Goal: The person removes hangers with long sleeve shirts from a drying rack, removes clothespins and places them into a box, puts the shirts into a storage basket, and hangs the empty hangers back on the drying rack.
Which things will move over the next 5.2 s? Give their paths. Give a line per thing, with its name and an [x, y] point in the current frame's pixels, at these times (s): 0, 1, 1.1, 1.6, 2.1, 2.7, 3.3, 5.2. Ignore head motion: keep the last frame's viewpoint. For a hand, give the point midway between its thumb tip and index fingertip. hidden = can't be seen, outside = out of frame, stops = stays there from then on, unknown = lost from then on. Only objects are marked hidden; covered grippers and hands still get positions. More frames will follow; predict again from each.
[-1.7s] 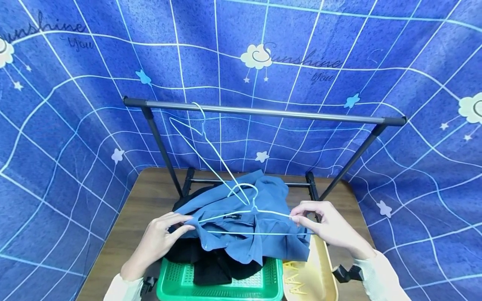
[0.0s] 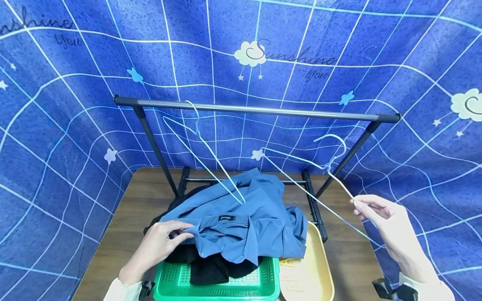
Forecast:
light blue wire hanger: [324, 180] [314, 146] [309, 147] [300, 153] [293, 153] stops
left hand: [188, 232] [189, 234] [189, 234] [188, 233] [188, 213] [209, 209] [207, 204] [212, 247]
right hand: [349, 203] [334, 167] [329, 167] [322, 171] [303, 185] [254, 203] [251, 208] [232, 233]

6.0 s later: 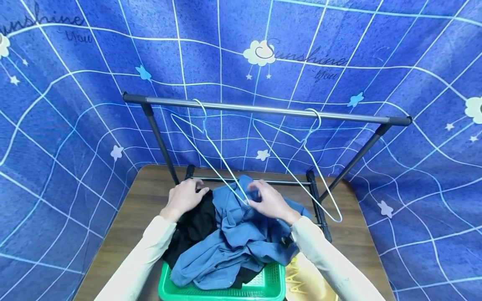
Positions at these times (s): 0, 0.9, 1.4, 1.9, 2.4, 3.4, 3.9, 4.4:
blue long sleeve shirt: [240, 234] [241, 234] [240, 233] [247, 233] [245, 238] [251, 240] stops
black long sleeve shirt: [193, 224] [196, 224] [194, 230] [180, 235] [184, 236] [189, 238] [189, 239] [195, 239]
left hand: [202, 188] [203, 191] [212, 198] [217, 254] unknown
right hand: [240, 196] [246, 198] [243, 202] [235, 244] [233, 240] [286, 202] [285, 202] [269, 201]

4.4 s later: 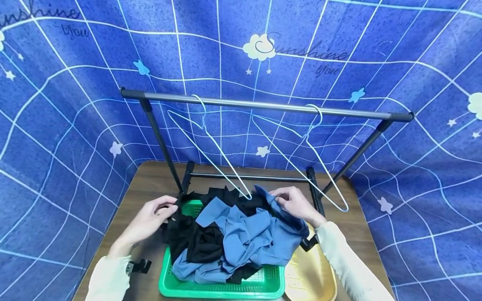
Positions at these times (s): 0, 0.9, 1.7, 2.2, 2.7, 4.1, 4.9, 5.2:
blue long sleeve shirt: [249, 237] [247, 236] [247, 238] [249, 239] [249, 239] [255, 269] [251, 251] [251, 251]
black long sleeve shirt: [194, 237] [202, 224] [203, 222] [204, 236] [203, 232] [209, 236] [207, 227] [204, 229]
left hand: [174, 207] [225, 262] [228, 249] [213, 201] [217, 189] [216, 250] [222, 234] [220, 221]
right hand: [268, 198] [235, 260] [235, 242] [244, 194] [239, 195] [243, 238] [243, 226] [241, 218]

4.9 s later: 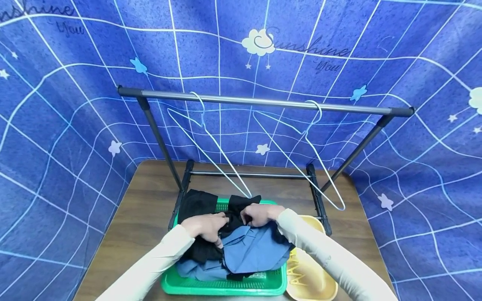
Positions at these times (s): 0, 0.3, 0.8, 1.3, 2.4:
left hand: [222, 232] [220, 219] [196, 193] [200, 183] unknown
right hand: [244, 224] [241, 217] [239, 196] [240, 190] unknown

